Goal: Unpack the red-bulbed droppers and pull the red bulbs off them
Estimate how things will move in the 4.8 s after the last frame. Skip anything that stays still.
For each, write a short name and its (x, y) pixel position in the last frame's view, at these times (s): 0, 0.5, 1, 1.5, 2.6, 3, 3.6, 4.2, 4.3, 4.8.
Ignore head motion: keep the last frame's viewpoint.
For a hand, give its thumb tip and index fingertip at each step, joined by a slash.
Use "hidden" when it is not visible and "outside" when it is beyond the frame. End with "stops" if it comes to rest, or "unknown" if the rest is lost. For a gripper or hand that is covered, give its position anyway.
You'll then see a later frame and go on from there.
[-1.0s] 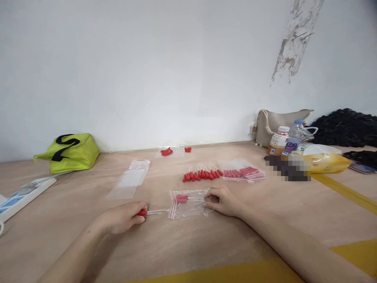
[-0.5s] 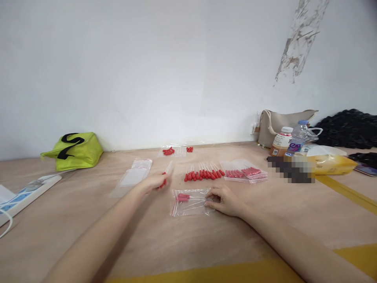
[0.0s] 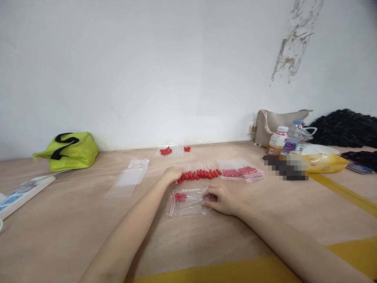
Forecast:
bunch of red-bulbed droppers: (186, 197) (186, 197) (186, 197) (186, 197) (186, 202) (185, 203) (131, 173) (175, 174) stops
left hand: (186, 168)/(181, 180) (180, 185)/(179, 170) (175, 176)/(173, 172) (176, 169)/(175, 166) (178, 204)/(179, 197) (180, 205)/(177, 207) (136, 174)/(132, 172) (174, 179)/(176, 178) (175, 181)/(176, 177) (176, 202)/(183, 193)

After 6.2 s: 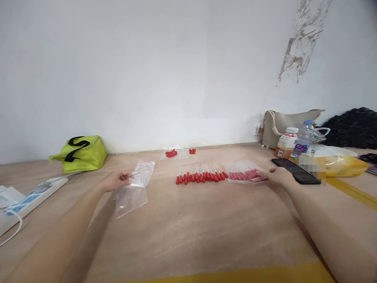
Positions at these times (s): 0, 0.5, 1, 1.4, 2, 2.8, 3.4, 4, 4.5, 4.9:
clear zip bag: (254, 175) (237, 181) (208, 192) (200, 226) (199, 218) (205, 231) (203, 233) (207, 234) stops
bunch of red-bulbed droppers: hidden hidden (211, 197) (207, 227) (194, 209) (197, 221) stops
bunch of red-bulbed droppers: hidden hidden (211, 186) (202, 217) (204, 209) (209, 218) (208, 220) (207, 217) stops
left hand: (132, 177)/(130, 175) (144, 185)/(145, 178) (166, 190)/(169, 179) (207, 204)/(205, 193) (191, 191)/(189, 192) (199, 200)/(194, 204) (200, 201)/(194, 203) (198, 199)/(194, 208) (198, 200)/(190, 207) (198, 200)/(191, 206)

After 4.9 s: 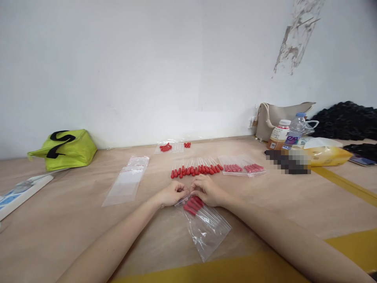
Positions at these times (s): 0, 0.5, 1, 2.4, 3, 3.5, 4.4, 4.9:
clear zip bag: (203, 223) (201, 210) (195, 201) (196, 198) stops
bunch of red-bulbed droppers: (194, 215) (193, 207) (191, 205) (187, 198) (181, 194) (166, 198) (167, 201) (160, 176)
bunch of red-bulbed droppers: (203, 208) (196, 199) (190, 194) stops
left hand: (194, 193)/(186, 199) (188, 189)/(184, 194) (176, 201)/(180, 201) (183, 202)/(180, 198) (175, 197)/(176, 191) (160, 204)/(161, 190) (163, 208)/(162, 210) (168, 172)/(165, 177)
right hand: (193, 193)/(193, 193) (195, 192)/(195, 183) (208, 203)/(207, 193) (207, 199)/(208, 191) (211, 198)/(212, 192) stops

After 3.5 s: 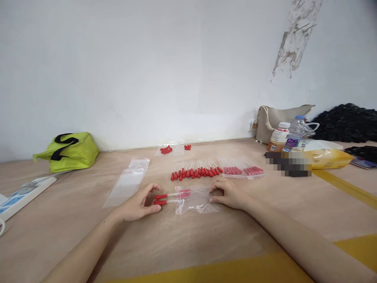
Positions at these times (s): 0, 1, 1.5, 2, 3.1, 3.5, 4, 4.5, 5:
bunch of red-bulbed droppers: (166, 200) (167, 203) (161, 178) (168, 176) (166, 175) (166, 175) (166, 175) hidden hidden
bunch of red-bulbed droppers: (190, 193) (190, 193) (190, 193) (190, 193) (186, 193) (180, 196) (139, 167) (170, 170) (167, 172)
left hand: (160, 206)/(161, 192) (163, 210)/(162, 212) (169, 174)/(165, 179) (170, 170)/(168, 174) (184, 199)/(186, 191) (179, 199)/(177, 198) (139, 172)/(136, 169) (176, 172)/(179, 172) (185, 180)/(180, 177)
right hand: (211, 200)/(212, 194) (211, 201)/(212, 194) (211, 201)/(212, 194) (209, 202)/(208, 195) (205, 206)/(202, 196) (205, 206)/(203, 196) stops

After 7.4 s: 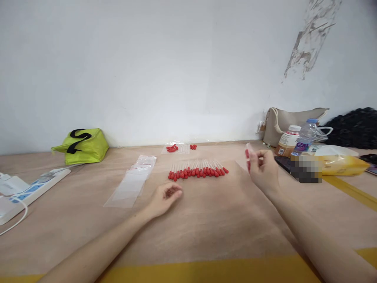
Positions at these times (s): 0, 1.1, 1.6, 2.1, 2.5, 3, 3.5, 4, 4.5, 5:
clear zip bag: hidden (215, 189) (207, 194) (207, 199) (204, 204) (203, 204) (200, 199) (201, 197) stops
bunch of red-bulbed droppers: hidden (211, 197) (203, 202) (203, 203) (202, 208) (202, 206) (198, 205) (198, 202) (198, 202) (194, 199)
bunch of red-bulbed droppers: hidden (207, 185) (202, 189) (200, 192) (200, 201) (201, 200) (199, 193) (198, 191) stops
left hand: (180, 191)/(181, 190) (202, 193)/(199, 192) (195, 195)/(190, 192) (195, 196)/(192, 193) (193, 195)/(187, 196) (192, 192)/(187, 192) (185, 195)/(187, 193) (188, 201)/(189, 199) (189, 205)/(190, 199) (190, 203)/(194, 199)

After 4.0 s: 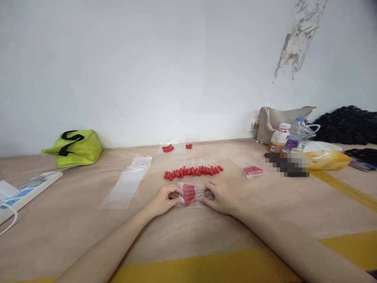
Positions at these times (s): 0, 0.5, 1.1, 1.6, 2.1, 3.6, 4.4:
bunch of red-bulbed droppers: (193, 200) (193, 200) (189, 198) (187, 195) (165, 197) (170, 171) (167, 173)
left hand: (184, 200)/(185, 198) (185, 204)/(186, 198) (186, 201)/(189, 197) (182, 197)/(184, 197) (160, 200)/(161, 195) (178, 164)/(174, 166) (178, 194)/(178, 196)

